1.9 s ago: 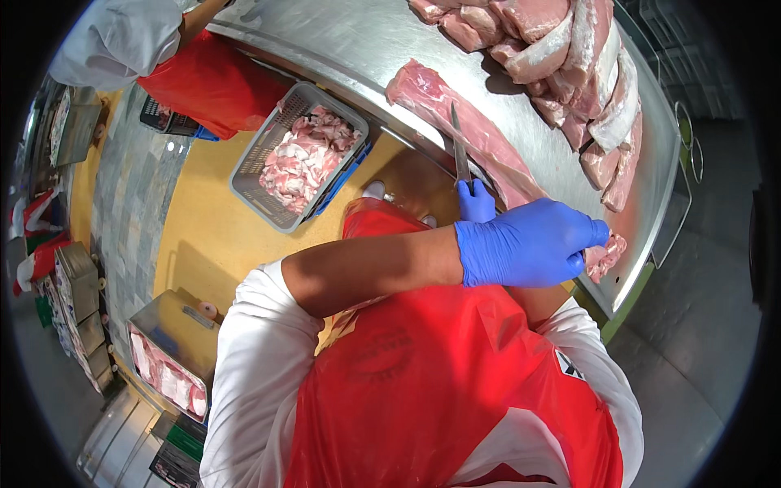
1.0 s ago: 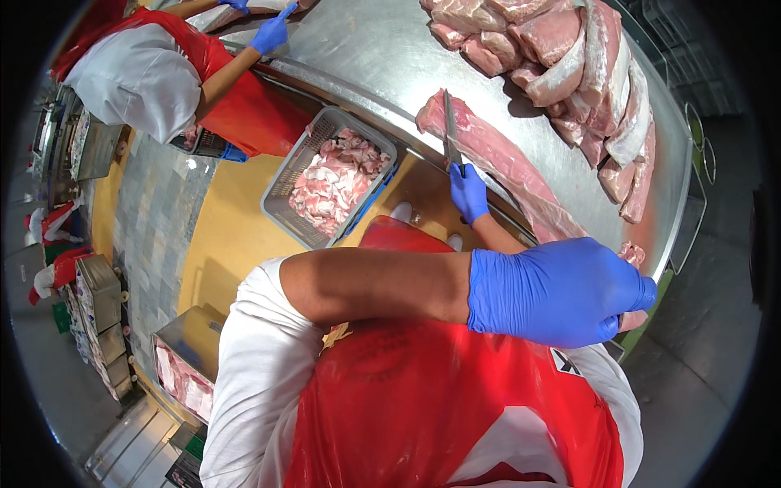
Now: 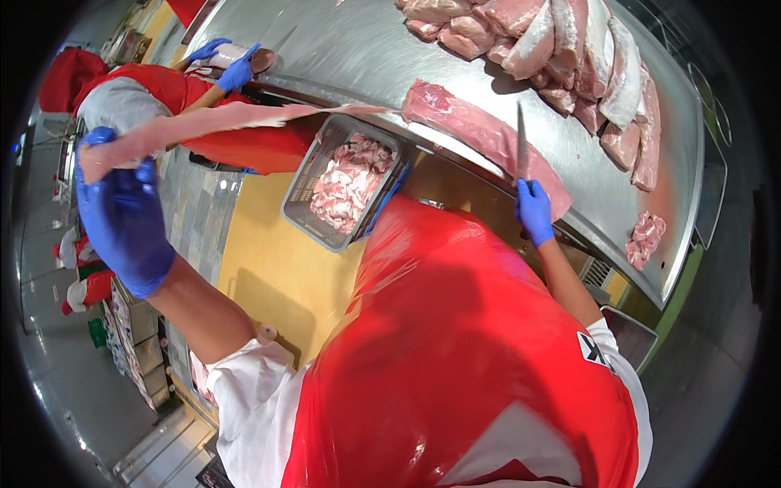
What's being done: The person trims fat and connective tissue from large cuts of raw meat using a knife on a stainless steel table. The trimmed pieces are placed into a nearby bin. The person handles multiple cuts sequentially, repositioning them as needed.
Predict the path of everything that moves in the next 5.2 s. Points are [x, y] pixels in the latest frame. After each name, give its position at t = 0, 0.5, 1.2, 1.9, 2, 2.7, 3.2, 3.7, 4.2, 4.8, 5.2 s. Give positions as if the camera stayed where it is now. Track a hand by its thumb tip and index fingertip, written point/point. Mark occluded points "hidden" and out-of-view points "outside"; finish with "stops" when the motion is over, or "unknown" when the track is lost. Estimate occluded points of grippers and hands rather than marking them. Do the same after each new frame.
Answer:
black-handled knife: [522, 156] [556, 172] [574, 189] [571, 203] [581, 223] [578, 237] [566, 224] [571, 254] [566, 234] [545, 247] [532, 222]
long strip of fat and membrane: [226, 117] [191, 159] [309, 192] [315, 200] [330, 188] hidden hidden hidden hidden hidden hidden
left hand: [93, 179]/[94, 144] [149, 152]/[161, 142] [292, 185]/[295, 188] [306, 185]/[301, 185] [313, 181]/[304, 186] [326, 173]/[318, 170] [489, 177]/[515, 148] [528, 200]/[532, 158] [520, 197]/[539, 174] [496, 223]/[496, 219] [522, 202]/[520, 208]
right hand: [518, 181]/[516, 191] [551, 193]/[547, 204] [566, 210]/[563, 219] [565, 231]/[560, 237] [567, 240]/[562, 246] [564, 256]/[560, 263] [557, 246]/[556, 255] [561, 270]/[556, 278] [557, 252]/[552, 257] [544, 270]/[544, 274] [534, 248]/[535, 254]

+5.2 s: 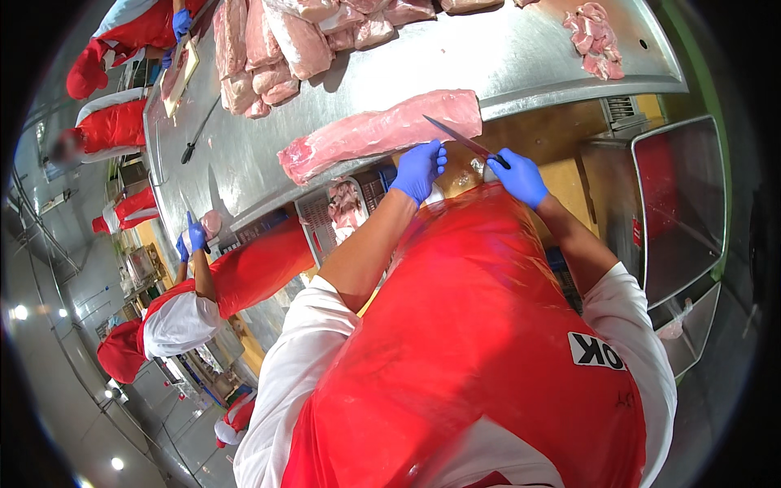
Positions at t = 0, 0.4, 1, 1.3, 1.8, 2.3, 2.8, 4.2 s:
black-handled knife: [467, 143] [450, 141] [432, 142] [424, 141] [407, 142] [389, 140] [383, 137] [472, 145]
thin sliver of fat: hidden hidden [433, 148] [432, 150] [425, 156] [402, 169] [386, 181] [313, 233]
left hand: [437, 139]/[442, 145] [441, 146]/[446, 150] [436, 153]/[441, 159] [436, 157]/[441, 163] [435, 164]/[439, 174] [412, 182]/[416, 192] [397, 195]/[400, 209] [314, 237]/[308, 234]
right hand: [490, 162]/[500, 164] [476, 159]/[486, 158] [462, 155]/[472, 155] [453, 154]/[463, 155] [433, 156]/[440, 155] [409, 156]/[418, 156] [390, 159]/[393, 164] [483, 166]/[493, 165]

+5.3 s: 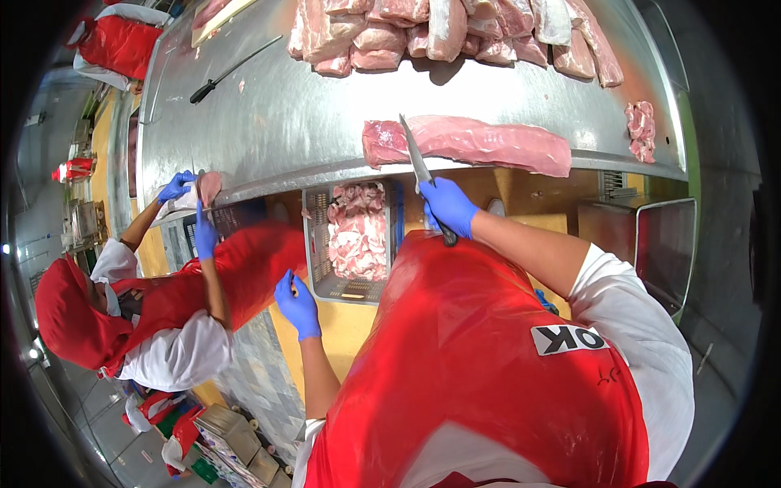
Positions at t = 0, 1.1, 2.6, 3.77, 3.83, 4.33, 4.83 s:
black-handled knife: [422, 173] [447, 183] [441, 156] [428, 179] [418, 177] [384, 165] [435, 197]
pink meat scrap: hidden hidden [376, 145] [365, 150] [364, 150] [357, 146] [295, 166]
left hand: [296, 276]/[289, 268] [381, 135]/[370, 136] [366, 135]/[367, 128] [342, 145]/[344, 138] [342, 142]/[345, 136] [336, 131]/[338, 127] [282, 186]/[285, 184]
right hand: [419, 180]/[420, 193] [452, 204]/[454, 213] [442, 156]/[453, 174] [451, 209]/[455, 209] [432, 197]/[438, 197] [387, 179]/[395, 180] [451, 221]/[456, 221]

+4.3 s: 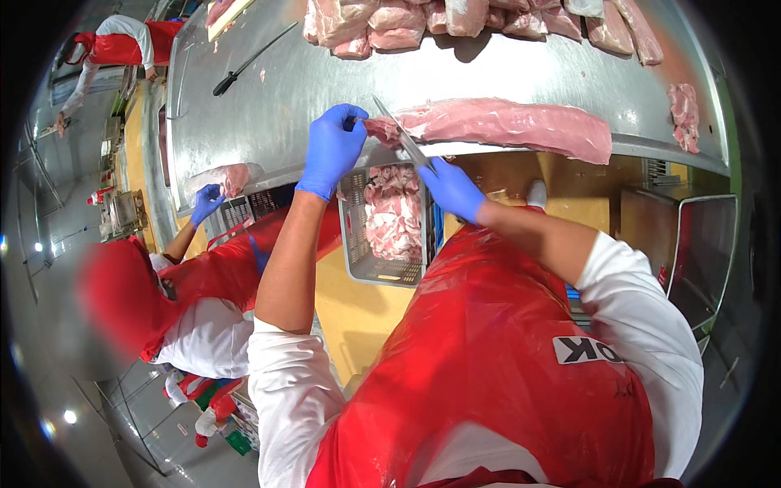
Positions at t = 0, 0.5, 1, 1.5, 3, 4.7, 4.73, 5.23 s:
black-handled knife: [412, 149] [467, 181] [500, 161] [543, 161] [478, 113] [436, 93] [432, 85] [415, 91]
pink meat scrap: [382, 131] [319, 154] [358, 236] [351, 188] [640, 92] stops
left hand: [358, 117]/[360, 112] [305, 176]/[308, 174] [343, 242]/[345, 242] [342, 204]/[344, 196] [440, 278]/[432, 277] [479, 325]/[470, 326] [473, 318]/[463, 320] [492, 327]/[491, 330]
right hand: [415, 163]/[426, 164] [484, 207]/[489, 207] [517, 191]/[525, 198] [554, 193]/[556, 196] [512, 112]/[496, 98] [455, 71]/[442, 74] [454, 68]/[440, 71] [437, 67]/[421, 72]

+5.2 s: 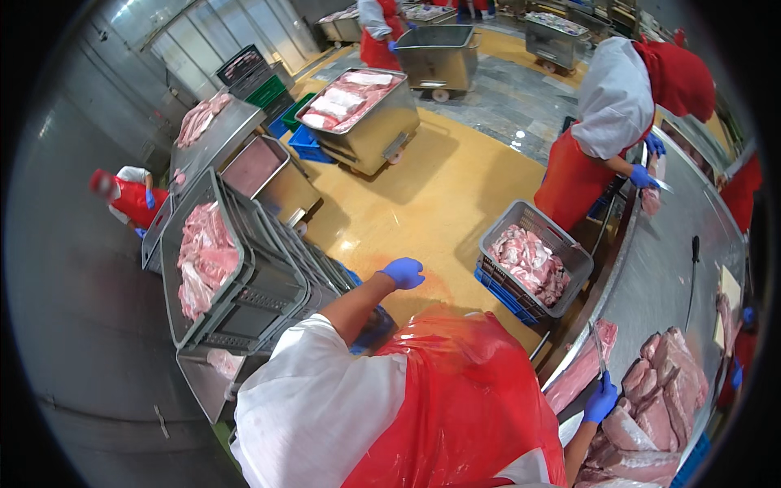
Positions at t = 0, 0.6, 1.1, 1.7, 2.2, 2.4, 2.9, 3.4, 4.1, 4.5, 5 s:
black-handled knife: [602, 357] [624, 361] [574, 399] [566, 368] [591, 344] [572, 335] [566, 322] [574, 338] [529, 394] [500, 437] [522, 441]
long pork loin: [581, 368] [581, 368] [566, 390] [556, 395] [554, 392] stops
small pink meat scrap: hidden hidden hidden hidden hidden [584, 321] [599, 296] [607, 299] [624, 339] [491, 487] [491, 487]
left hand: [424, 279]/[418, 275] [459, 283]/[460, 275] [593, 341]/[605, 337] [600, 332]/[599, 326] [605, 330]/[603, 325] [606, 325]/[603, 320] [620, 299]/[616, 295] [629, 303]/[625, 299] [631, 376]/[633, 370] outside [586, 345]/[597, 352]
right hand: [602, 383]/[607, 371] [612, 376]/[615, 372] [557, 408]/[552, 405] [553, 373]/[543, 369] [587, 343]/[576, 335] [564, 334]/[555, 329] [548, 319]/[545, 325] [562, 342]/[551, 342] [510, 405]/[500, 403] [481, 443]/[479, 436] [501, 431]/[508, 446]

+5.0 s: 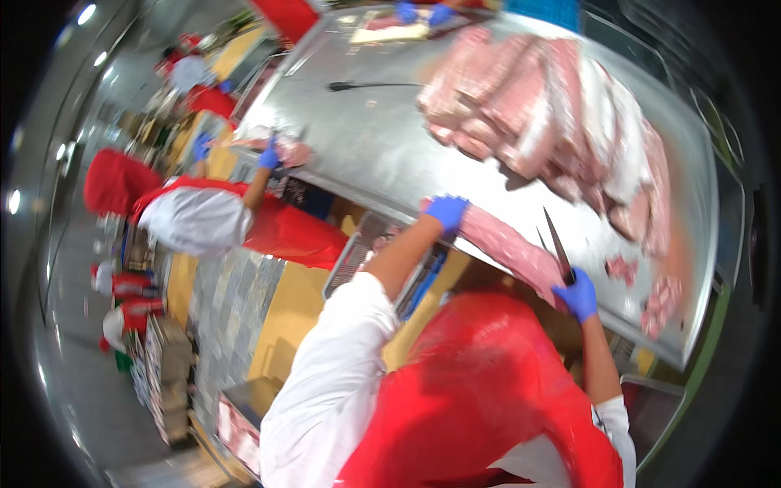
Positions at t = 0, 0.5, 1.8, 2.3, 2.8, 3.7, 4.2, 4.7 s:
black-handled knife: [563, 259] [563, 246] [626, 273] [610, 289] [617, 319] [595, 313] [568, 306] [562, 294]
long pork loin: [503, 246] [512, 245] [495, 220] [472, 212] [481, 216] [515, 247] [515, 250] [521, 249]
left hand: [456, 218]/[461, 201] [465, 226]/[468, 212] [439, 205]/[450, 196] [453, 231]/[453, 196] [536, 240]/[541, 218] [469, 229]/[471, 209] [554, 296]/[558, 287] [545, 292]/[553, 285]
right hand: [555, 289]/[569, 272] [560, 282]/[570, 266] [606, 292]/[607, 295] [595, 315]/[599, 317] [597, 340]/[600, 341] [580, 334]/[579, 338] [563, 323]/[555, 333] [561, 313]/[557, 314]

